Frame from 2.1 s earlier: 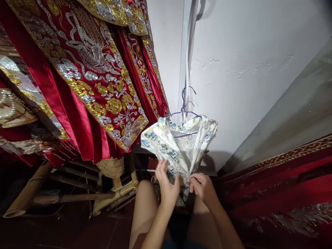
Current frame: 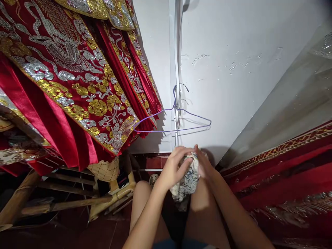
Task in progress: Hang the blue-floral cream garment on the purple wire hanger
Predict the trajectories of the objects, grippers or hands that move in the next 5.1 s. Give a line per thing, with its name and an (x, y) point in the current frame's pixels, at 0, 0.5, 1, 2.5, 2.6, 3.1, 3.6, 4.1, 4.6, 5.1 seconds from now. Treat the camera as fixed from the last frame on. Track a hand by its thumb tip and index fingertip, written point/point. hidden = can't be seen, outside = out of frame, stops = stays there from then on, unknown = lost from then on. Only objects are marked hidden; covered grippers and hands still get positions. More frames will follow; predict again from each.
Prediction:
blue-floral cream garment: (186, 178) (172, 168) (169, 159) (182, 157) (187, 146) (141, 196) (176, 154) (175, 150) (169, 148) (182, 147)
purple wire hanger: (174, 118) (174, 118) (174, 118) (176, 113) (176, 102) (134, 151) (199, 114) (181, 113) stops
left hand: (191, 158)/(194, 154) (154, 158)/(151, 165) (144, 136)/(151, 131) (151, 119)/(151, 120) (151, 115)/(153, 115) (153, 116)/(157, 135) (148, 139)/(163, 138) (167, 167)/(165, 160) (167, 172)/(157, 165) (183, 171)/(182, 176)

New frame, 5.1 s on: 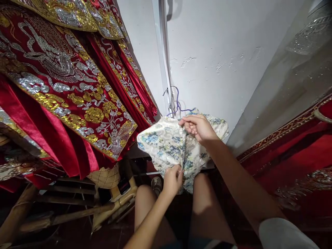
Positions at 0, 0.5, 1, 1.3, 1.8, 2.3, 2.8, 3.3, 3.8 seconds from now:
blue-floral cream garment: (179, 147) (177, 147) (171, 145) (182, 144) (189, 175) (177, 170) (172, 162) (172, 158) (176, 164)
purple wire hanger: (176, 113) (176, 113) (176, 113) (176, 113) (176, 113) (176, 113) (176, 113) (176, 113) (186, 120)
left hand: (183, 171)/(183, 175) (173, 129)/(174, 131) (140, 123)/(141, 124) (144, 141)/(144, 144) (192, 150)/(193, 149) (164, 165)/(161, 173) (142, 154)/(144, 159) (142, 151)/(144, 154) (152, 127)/(155, 123)
right hand: (183, 119)/(182, 126) (178, 133)/(180, 142) (179, 145)/(182, 153) (183, 156)/(184, 166) (195, 152)/(181, 159) (187, 132)/(182, 127) (186, 136)/(180, 133) (199, 141)/(197, 141) (209, 142)/(206, 130)

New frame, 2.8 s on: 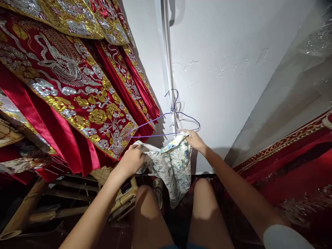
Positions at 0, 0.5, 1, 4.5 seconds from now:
blue-floral cream garment: (171, 165) (171, 161) (175, 167) (166, 152)
purple wire hanger: (170, 122) (170, 122) (184, 124) (167, 121)
left hand: (142, 155)/(144, 160) (141, 152)/(144, 155) (152, 129)/(155, 125) (166, 179)/(156, 170)
right hand: (187, 138)/(181, 135) (200, 145)/(198, 145) (209, 146)/(206, 133) (177, 177)/(177, 187)

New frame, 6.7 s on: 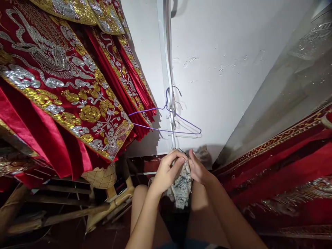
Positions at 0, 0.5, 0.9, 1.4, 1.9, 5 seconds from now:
blue-floral cream garment: (182, 181) (173, 171) (171, 164) (175, 164) (177, 167) (170, 155)
purple wire hanger: (166, 119) (166, 119) (166, 119) (166, 119) (166, 119) (188, 112)
right hand: (187, 150)/(171, 162) (186, 131)/(179, 127) (197, 144)/(196, 146) (201, 147)/(199, 148) (201, 148)/(198, 148) (204, 139)/(210, 116)

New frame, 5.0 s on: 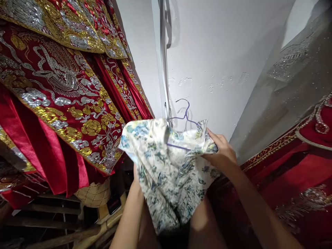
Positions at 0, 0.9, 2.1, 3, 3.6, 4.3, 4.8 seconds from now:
blue-floral cream garment: (169, 167) (162, 163) (172, 159) (170, 155) (183, 201) (168, 185) (164, 178)
purple wire hanger: (185, 126) (168, 132) stops
left hand: (143, 151)/(163, 154) (162, 181)/(158, 173) (176, 185)/(178, 186) (132, 151)/(131, 155) (187, 179)/(189, 181) (145, 184)/(141, 194) (137, 162)/(137, 165)
right hand: (201, 151)/(205, 129) (171, 186)/(171, 196) (179, 138)/(176, 141) (170, 171)/(173, 178) (189, 168)/(179, 176) (180, 147)/(176, 145) (182, 147)/(177, 143)

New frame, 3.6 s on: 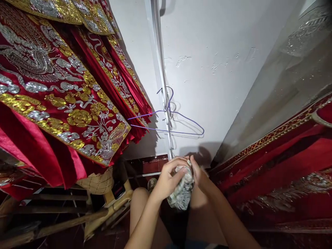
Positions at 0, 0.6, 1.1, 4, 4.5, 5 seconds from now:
blue-floral cream garment: (182, 188) (167, 173) (162, 167) hidden (160, 156) (159, 154)
left hand: (186, 168)/(188, 170) (144, 174)/(140, 184) (135, 153)/(135, 155) unknown
right hand: (188, 157)/(178, 165) (178, 136)/(174, 134) (181, 136)/(175, 132) (195, 187)/(181, 183) (175, 171)/(178, 183) (174, 162)/(175, 169)

